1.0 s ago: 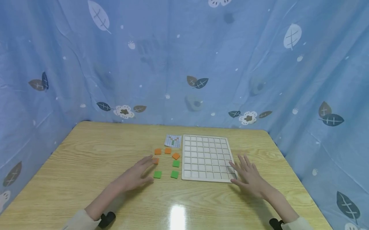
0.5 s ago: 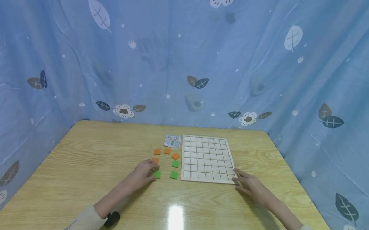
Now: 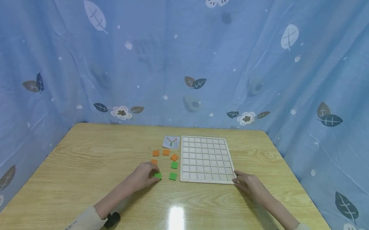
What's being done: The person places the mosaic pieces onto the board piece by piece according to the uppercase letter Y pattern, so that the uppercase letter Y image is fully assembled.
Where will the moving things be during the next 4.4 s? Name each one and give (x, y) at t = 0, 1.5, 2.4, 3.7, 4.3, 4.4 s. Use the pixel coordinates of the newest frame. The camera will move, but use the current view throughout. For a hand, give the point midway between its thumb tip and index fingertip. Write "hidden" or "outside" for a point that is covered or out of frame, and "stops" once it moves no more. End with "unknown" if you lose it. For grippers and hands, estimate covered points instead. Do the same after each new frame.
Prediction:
green square mosaic tile: (158, 176) (195, 168) (206, 168) stops
left hand: (160, 179) (197, 171) (209, 170) (211, 170) (208, 168) (206, 167)

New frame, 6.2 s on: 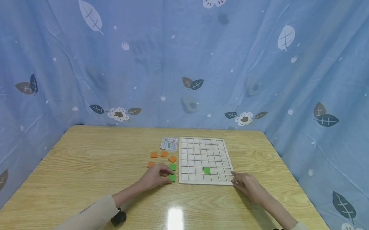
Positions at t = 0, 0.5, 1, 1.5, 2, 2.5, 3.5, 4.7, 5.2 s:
green square mosaic tile: (172, 178) (178, 171) (189, 168) (200, 164) (205, 161) stops
left hand: (174, 180) (180, 174) (191, 170) (202, 165) (207, 162) (206, 163) (209, 164) (179, 162) (174, 166)

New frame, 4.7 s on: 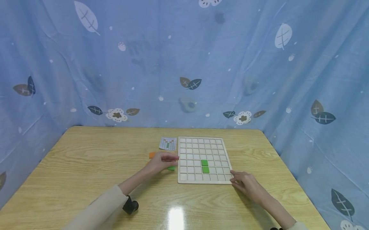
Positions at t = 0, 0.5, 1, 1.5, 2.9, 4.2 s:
green square mosaic tile: (171, 168) (171, 168) (173, 170) (173, 170) (194, 157) (201, 156)
left hand: (178, 162) (172, 166) (173, 172) (174, 172) (196, 159) (203, 157)

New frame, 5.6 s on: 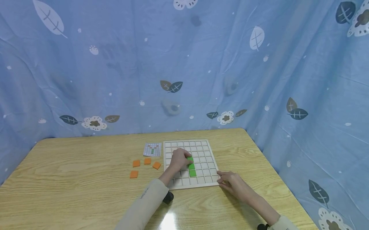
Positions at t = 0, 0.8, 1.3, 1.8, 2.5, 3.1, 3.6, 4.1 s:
orange square mosaic tile: (134, 174) (134, 174) (134, 174) (134, 174) (136, 175) (153, 164) (175, 158) (188, 150)
left hand: (193, 160) (182, 164) (154, 170) (138, 174) (136, 176) (155, 166) (176, 159) (189, 151)

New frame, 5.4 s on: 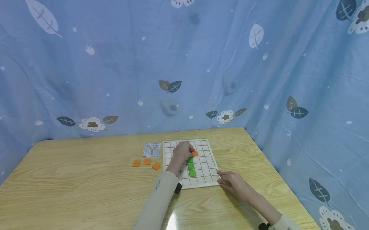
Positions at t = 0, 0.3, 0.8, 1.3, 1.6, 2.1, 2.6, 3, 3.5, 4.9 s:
orange square mosaic tile: (136, 164) (136, 164) (136, 164) (136, 164) (136, 164) (136, 164) (136, 164) (136, 164) (139, 158) (189, 145)
left hand: (196, 155) (197, 154) (195, 151) (176, 152) (158, 156) (137, 161) (136, 164) (136, 165) (139, 161) (190, 146)

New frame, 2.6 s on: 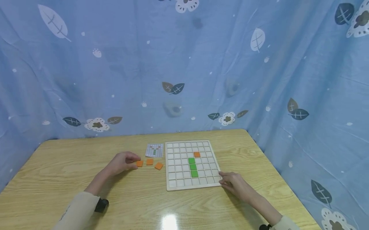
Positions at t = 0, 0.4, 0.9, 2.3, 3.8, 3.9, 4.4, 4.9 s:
orange square mosaic tile: (139, 164) (139, 164) (142, 158) (191, 146) (202, 148) stops
left hand: (139, 164) (139, 165) (143, 160) (192, 147) (202, 148) (203, 148) (202, 147) (186, 145)

